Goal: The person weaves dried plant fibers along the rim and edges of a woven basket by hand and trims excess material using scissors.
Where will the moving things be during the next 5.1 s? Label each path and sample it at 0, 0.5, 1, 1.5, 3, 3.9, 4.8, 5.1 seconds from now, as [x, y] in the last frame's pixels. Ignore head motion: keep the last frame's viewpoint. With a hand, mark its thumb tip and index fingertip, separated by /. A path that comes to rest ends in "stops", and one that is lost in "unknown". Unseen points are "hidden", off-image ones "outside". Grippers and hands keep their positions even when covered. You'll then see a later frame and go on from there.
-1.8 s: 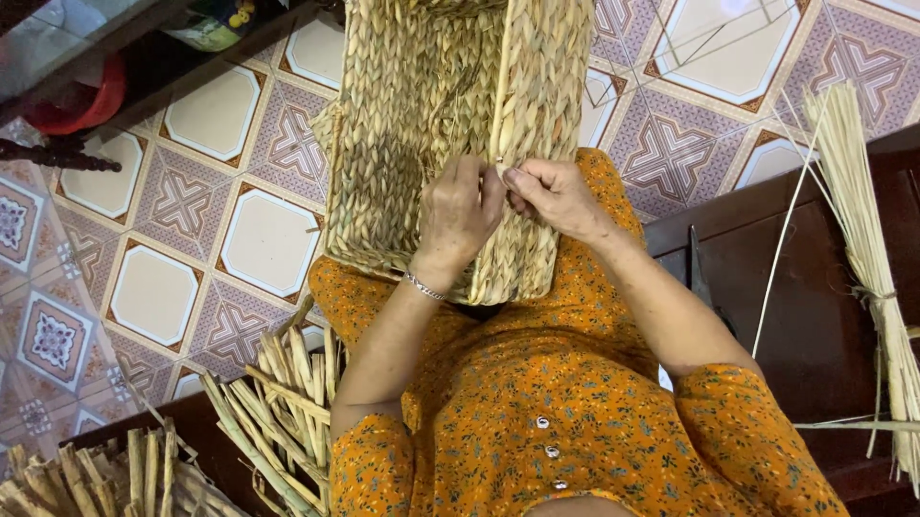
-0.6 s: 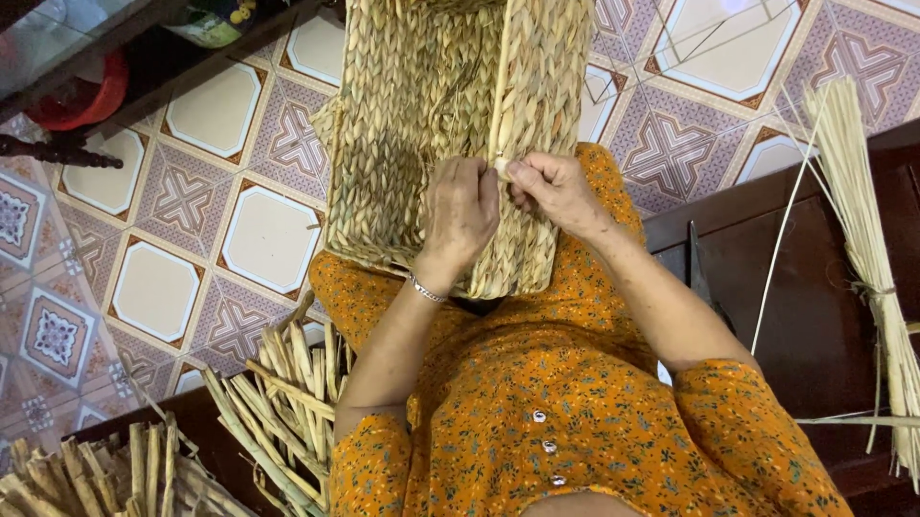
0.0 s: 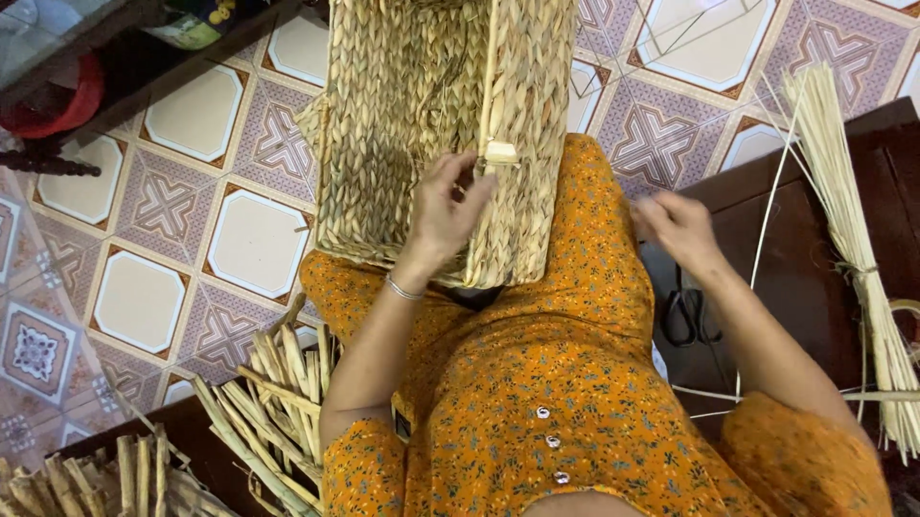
woven rectangular basket: [443, 126] [430, 124] [424, 127] [430, 118] [425, 120] [422, 140] [413, 143] [414, 143]
large black scissors: [684, 302] [678, 280] [683, 283] [539, 230] [557, 195] [600, 189] [534, 167] [502, 167]
left hand: [479, 173]/[480, 162] [457, 144]/[460, 149] [471, 172]/[467, 156] [468, 180]/[464, 148] [453, 153]/[464, 136] [462, 153]/[467, 162] [499, 238]/[478, 208] [501, 232]/[485, 203]
right hand: [641, 204]/[642, 223] [676, 323]/[694, 297] [674, 288]/[704, 268] [535, 282]/[566, 211] [545, 217]/[552, 185] [646, 250]/[637, 158] [616, 198]/[608, 119] [591, 195]/[583, 105]

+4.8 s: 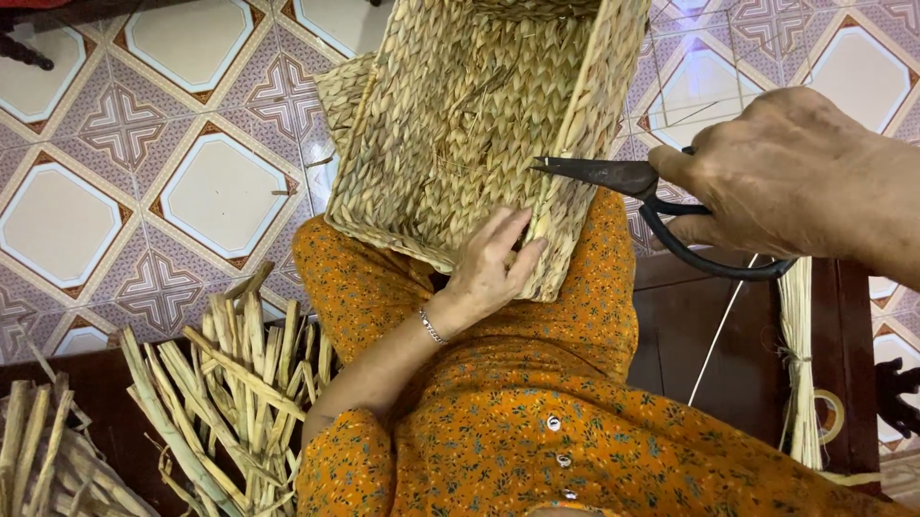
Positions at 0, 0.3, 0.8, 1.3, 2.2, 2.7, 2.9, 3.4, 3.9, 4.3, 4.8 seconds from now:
woven rectangular basket: [486, 132] [482, 133] [482, 134] [482, 131] [483, 132] [484, 134] [489, 134] [490, 125] [498, 123] [482, 140] [472, 149]
large black scissors: [650, 184] [618, 175] [618, 184] [635, 181] [607, 170] [697, 150] [717, 207] [688, 309] [672, 328] [661, 332] [661, 338]
left hand: [541, 245]/[527, 212] [540, 241]/[530, 209] [543, 240]/[532, 208] [544, 235]/[536, 204] [548, 234]/[537, 201] [552, 211]/[536, 161] [548, 197]/[544, 165] [513, 169]/[516, 179] [524, 149]/[516, 165] [521, 145]/[507, 159] [515, 147]/[502, 165]
right hand: [684, 234]/[691, 164] [665, 226]/[681, 145] [705, 175]/[684, 138] [708, 171]/[732, 169] [672, 170]/[694, 159] [708, 195]/[720, 151] [705, 244]/[710, 199] [654, 312]/[664, 298] [638, 348]/[667, 326] [635, 351]/[666, 331] [643, 321]/[665, 304]

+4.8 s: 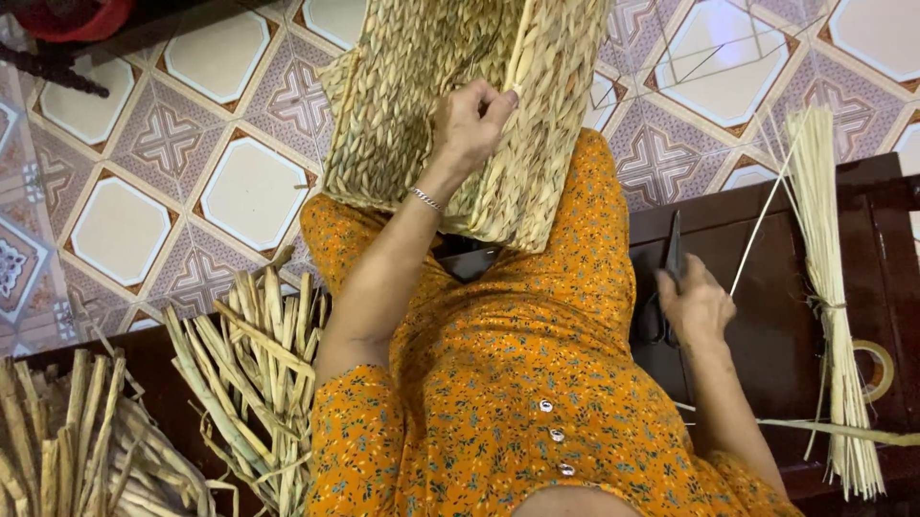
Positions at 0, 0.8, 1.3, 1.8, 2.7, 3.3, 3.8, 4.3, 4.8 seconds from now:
woven rectangular basket: [463, 103] [486, 90] [497, 86] [476, 106] [476, 110] [466, 104] [522, 77] [488, 97] [471, 86]
large black scissors: [668, 284] [683, 241] [701, 187] [701, 187] [701, 187] [701, 187] [701, 187] [701, 187] [660, 294]
left hand: [507, 96]/[496, 117] [365, 150]/[351, 159] [332, 152]/[331, 160] [321, 196]/[319, 201] [292, 188]/[308, 146] [346, 169]/[316, 140] [342, 84]/[369, 102] [358, 139]/[345, 109] [396, 222]/[392, 211]
right hand: [663, 277]/[688, 257] [615, 72]/[618, 77] unknown

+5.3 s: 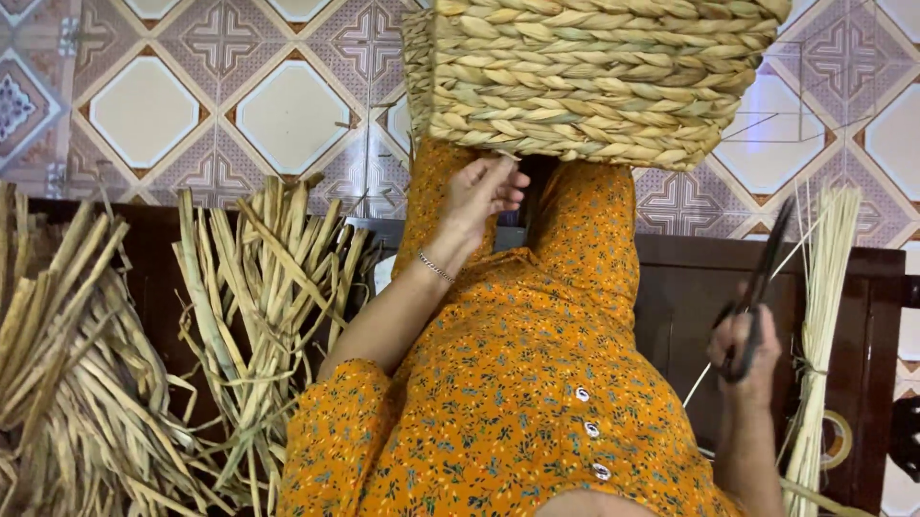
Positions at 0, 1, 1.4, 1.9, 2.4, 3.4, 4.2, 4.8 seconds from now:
woven rectangular basket: [597, 72] [597, 72] [597, 72] [572, 66] [573, 10] [562, 71] [533, 41] [613, 84]
large black scissors: [756, 294] [584, 122] [578, 153] [759, 184] [673, 289] [720, 284] stops
flat dried fiber strip: [819, 498] [819, 498] [819, 498] [819, 498] [819, 498] [819, 498] [847, 417] outside
left hand: [507, 159]/[510, 169] [493, 163]/[506, 177] [491, 167]/[504, 181] [440, 111]/[375, 55] [465, 61]/[415, 25] [434, 192]/[418, 201] [461, 185]/[436, 163] [555, 236]/[565, 229]
right hand: [741, 317]/[746, 306] [644, 186]/[599, 196] [617, 193]/[634, 209] [723, 244]/[720, 218] [652, 310]/[685, 290] [674, 157]/[747, 133] [784, 407]/[778, 432] [837, 296]/[841, 285]

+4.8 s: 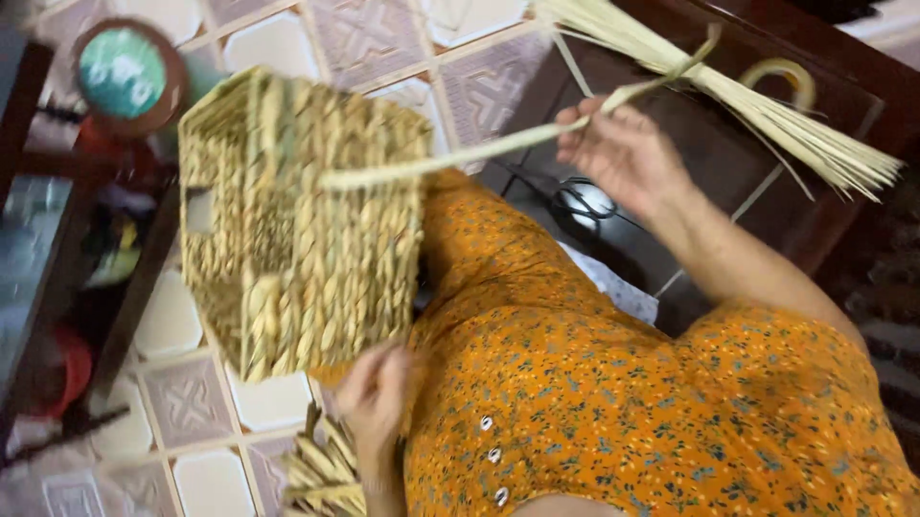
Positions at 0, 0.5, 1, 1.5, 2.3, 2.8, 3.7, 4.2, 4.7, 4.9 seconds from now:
woven rectangular basket: [302, 223] [302, 223] [302, 223] [302, 223] [302, 223] [302, 223] [302, 223] [285, 230] [296, 226] [301, 227]
large black scissors: [558, 195] [558, 195] [566, 220] [589, 254] [574, 239] [597, 218] [555, 206] stops
flat dried fiber strip: [532, 136] [437, 252] [434, 243] [421, 239] [419, 272] [397, 243] [315, 279] [195, 227] [276, 198] [286, 201]
left hand: [397, 355]/[399, 338] [437, 248]/[443, 235] [422, 255]/[429, 235] [432, 242]/[435, 220] [452, 251]/[465, 230] [462, 266]/[467, 246] [437, 271]/[443, 271] [267, 209]/[221, 180] [281, 214]/[286, 201] [285, 216]/[295, 201]
right hand: [596, 116]/[585, 111] [520, 237]/[506, 213] [600, 250]/[594, 214] [650, 258]/[581, 252] [582, 255]/[578, 258] [610, 236]/[610, 197] [352, 220]/[343, 209] [314, 184]/[314, 180] [320, 203]/[287, 203] [319, 208]/[280, 210]

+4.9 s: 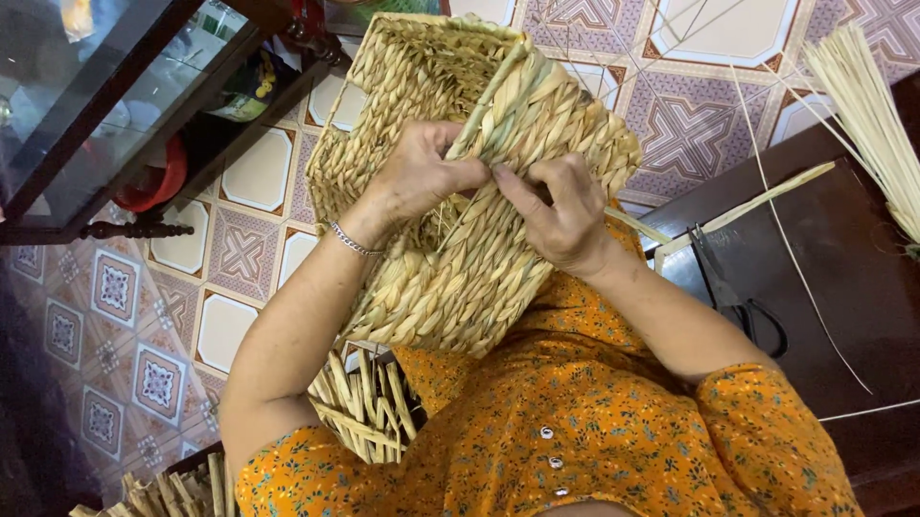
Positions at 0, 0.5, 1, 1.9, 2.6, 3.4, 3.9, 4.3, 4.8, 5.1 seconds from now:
woven rectangular basket: [467, 180] [461, 184] [460, 177] [465, 172] [463, 159] stops
flat dried fiber strip: [618, 215] [503, 172] [502, 168] [613, 190] [602, 237] [516, 142] [521, 163] [516, 168] [520, 160] [516, 156]
left hand: [481, 171]/[495, 161] [483, 181]/[496, 163] [482, 179]/[497, 159] [506, 143]/[511, 144] [486, 173]/[486, 173] [511, 166]/[503, 149] [491, 163]/[509, 148] [493, 169]/[506, 148] [502, 170]/[507, 154] [505, 173]/[506, 158]
right hand: [519, 183]/[496, 171] [524, 181]/[509, 171] [526, 176]/[505, 167] [533, 154]/[541, 150] [604, 220]/[574, 210] [510, 161]/[534, 180] [540, 195]/[529, 180] [550, 189]/[520, 173] [539, 183]/[532, 181] [519, 185]/[533, 178]

